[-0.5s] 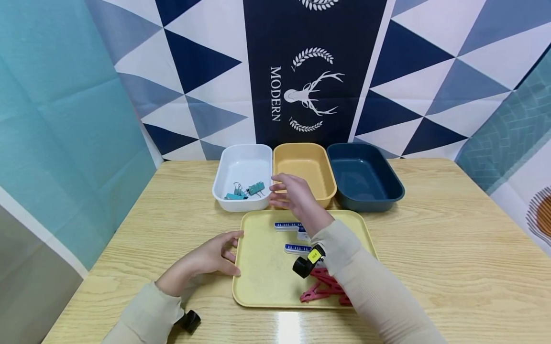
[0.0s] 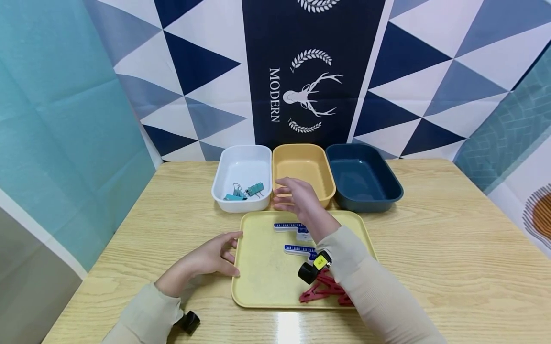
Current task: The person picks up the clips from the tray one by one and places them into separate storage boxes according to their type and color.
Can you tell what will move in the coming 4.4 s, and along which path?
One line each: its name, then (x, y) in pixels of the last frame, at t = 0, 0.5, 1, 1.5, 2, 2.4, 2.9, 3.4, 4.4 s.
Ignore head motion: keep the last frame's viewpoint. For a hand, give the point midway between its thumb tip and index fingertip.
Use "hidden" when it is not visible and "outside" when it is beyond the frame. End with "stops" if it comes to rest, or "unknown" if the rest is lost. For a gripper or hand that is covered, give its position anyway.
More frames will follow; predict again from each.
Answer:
short blue piano-pattern clip: (300, 227) (300, 227) (300, 227) (300, 227) (300, 227) (300, 227) (300, 227) (308, 231) (311, 223)
right hand: (287, 181) (294, 184) (299, 187) (308, 191) (317, 197) (321, 205) (323, 217) (314, 227) (317, 226)

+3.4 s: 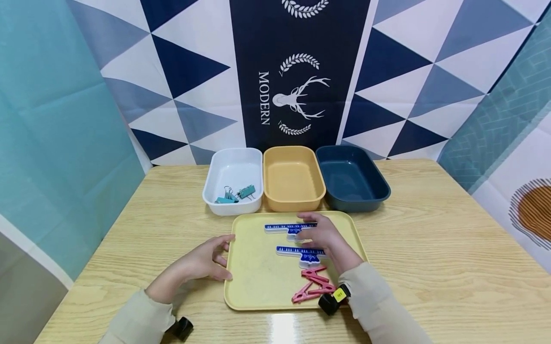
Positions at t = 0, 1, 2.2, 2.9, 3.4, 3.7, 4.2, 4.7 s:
short blue piano-pattern clip: (294, 228) (298, 221) (300, 198) (298, 188) (295, 181) (297, 178) (294, 174) (289, 172)
right hand: (306, 228) (308, 226) (311, 201) (308, 192) (304, 185) (305, 182) (303, 177) (301, 172)

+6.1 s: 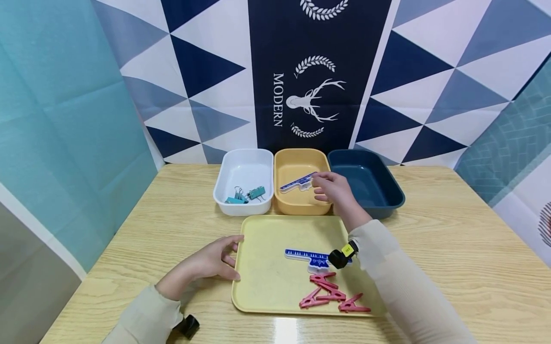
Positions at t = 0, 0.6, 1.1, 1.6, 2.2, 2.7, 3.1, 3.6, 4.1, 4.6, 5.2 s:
long blue piano-pattern clip: (319, 257) (319, 257) (319, 257) (319, 257) (319, 257) (319, 257) (320, 256) (318, 240) (318, 239) (319, 233) (318, 225)
right hand: (322, 178) (320, 190) (321, 199) (321, 212) (324, 228) (328, 235) (330, 234) (332, 237) (331, 246) (334, 242) (334, 232)

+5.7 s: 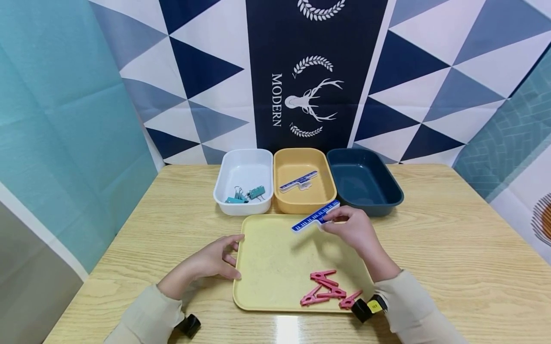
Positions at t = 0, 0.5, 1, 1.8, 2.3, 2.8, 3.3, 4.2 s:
long blue piano-pattern clip: (316, 216) (314, 206) (312, 199) (311, 188) (305, 185) (303, 190) stops
right hand: (332, 223) (330, 213) (328, 204) (322, 194) (319, 188) (319, 180) (321, 178) (321, 190)

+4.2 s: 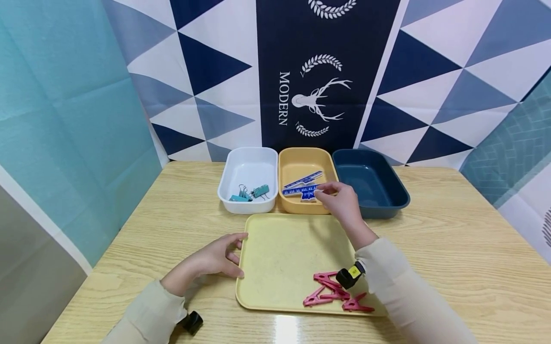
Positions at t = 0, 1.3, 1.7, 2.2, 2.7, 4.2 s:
right hand: (326, 191) (332, 210) (334, 217) (334, 227) (331, 242) (337, 283)

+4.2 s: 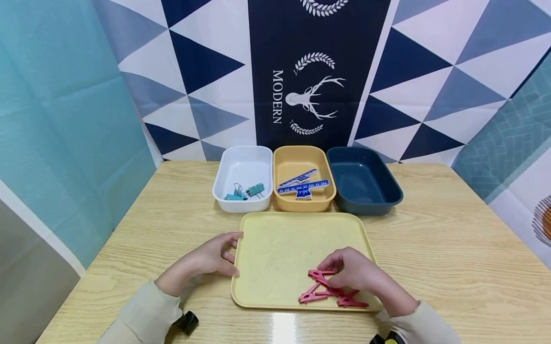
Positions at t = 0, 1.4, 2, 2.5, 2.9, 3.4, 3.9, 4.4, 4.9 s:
pink clothespin: (321, 275) (326, 268) (329, 257) (334, 247) (336, 237) (337, 226) (342, 211) (346, 201) (351, 193)
right hand: (332, 280) (338, 264) (342, 254) (346, 245) (349, 235) (350, 223) (357, 210) (361, 201) (364, 191)

